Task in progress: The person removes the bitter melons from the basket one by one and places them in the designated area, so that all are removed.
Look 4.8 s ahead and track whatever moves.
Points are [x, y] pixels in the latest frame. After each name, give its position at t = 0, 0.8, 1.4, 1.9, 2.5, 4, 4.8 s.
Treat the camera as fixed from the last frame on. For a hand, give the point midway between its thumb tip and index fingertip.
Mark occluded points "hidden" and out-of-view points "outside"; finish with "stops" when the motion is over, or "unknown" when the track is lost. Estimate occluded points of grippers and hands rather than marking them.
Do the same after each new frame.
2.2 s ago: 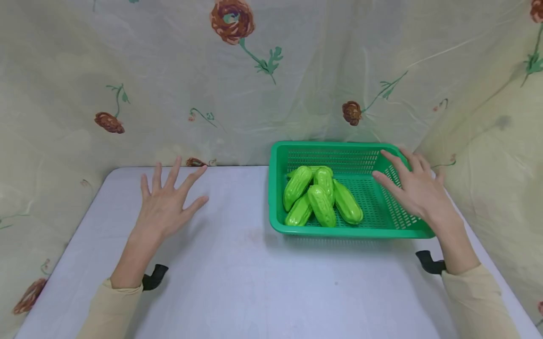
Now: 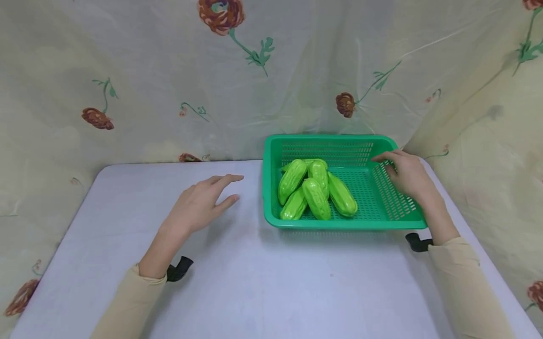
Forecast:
left hand: [249, 187] [259, 182] [291, 177] [313, 183] [317, 187] [321, 190] [322, 197]

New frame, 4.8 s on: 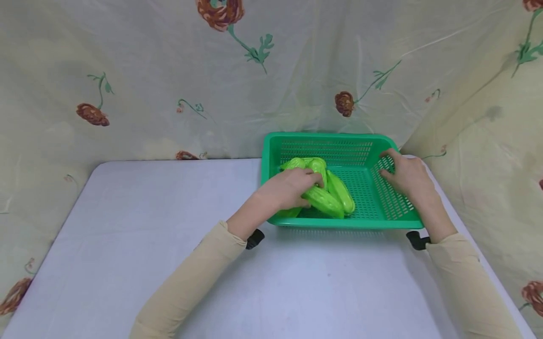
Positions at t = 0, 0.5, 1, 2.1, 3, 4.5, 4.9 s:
green bitter melon: [322, 201] [324, 188] [318, 171] [244, 153] [242, 165] [246, 170] [247, 169]
left hand: [320, 196] [319, 188] [314, 173] [250, 158] [244, 167] [247, 168] [241, 163]

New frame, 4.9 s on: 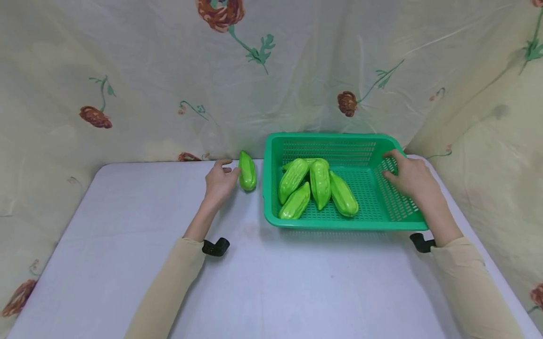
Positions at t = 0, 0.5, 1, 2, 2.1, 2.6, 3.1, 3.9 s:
left hand: [243, 164] [254, 152] [278, 141] [304, 142] [305, 139] [328, 143] [333, 149] [345, 166]

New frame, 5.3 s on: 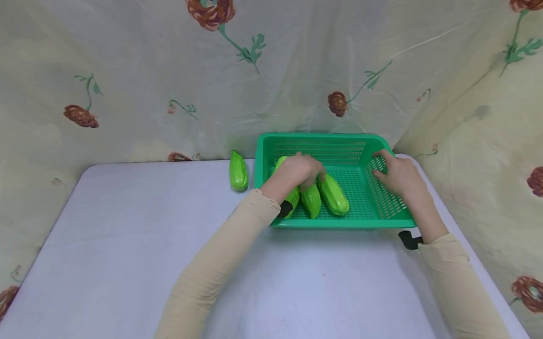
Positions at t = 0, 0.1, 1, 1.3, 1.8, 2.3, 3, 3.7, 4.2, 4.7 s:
green bitter melon: [310, 195] [310, 195] [313, 195] [326, 190] [333, 175] [330, 167] [269, 154] [220, 160] [213, 167] [216, 170]
left hand: [314, 179] [316, 181] [314, 184] [320, 183] [332, 175] [327, 169] [272, 157] [228, 162] [218, 167] [221, 167]

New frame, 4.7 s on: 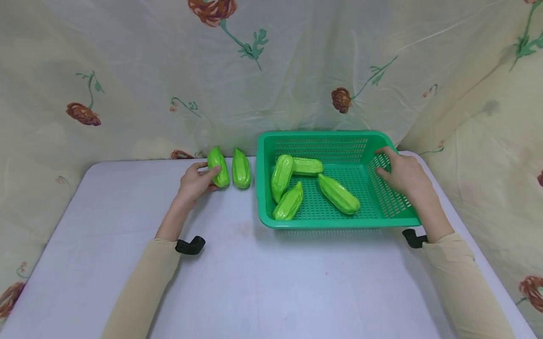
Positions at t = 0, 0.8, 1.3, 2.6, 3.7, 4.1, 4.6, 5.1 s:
left hand: [224, 165] [226, 165] [222, 160] [279, 139] [303, 137] [305, 149] [303, 157] [302, 157]

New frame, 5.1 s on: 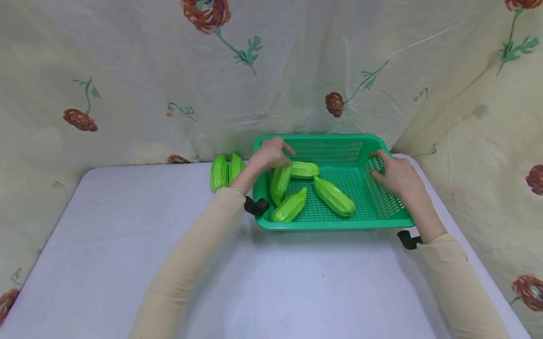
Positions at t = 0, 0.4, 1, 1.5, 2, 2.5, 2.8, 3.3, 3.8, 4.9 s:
green bitter melon: [280, 182] [282, 178] [282, 177] [276, 177] [260, 177] [232, 179] [216, 178] [196, 180] [199, 180] [202, 179]
left hand: [298, 160] [296, 154] [289, 151] [277, 154] [258, 156] [232, 159] [218, 159] [202, 160] [206, 160] [208, 160]

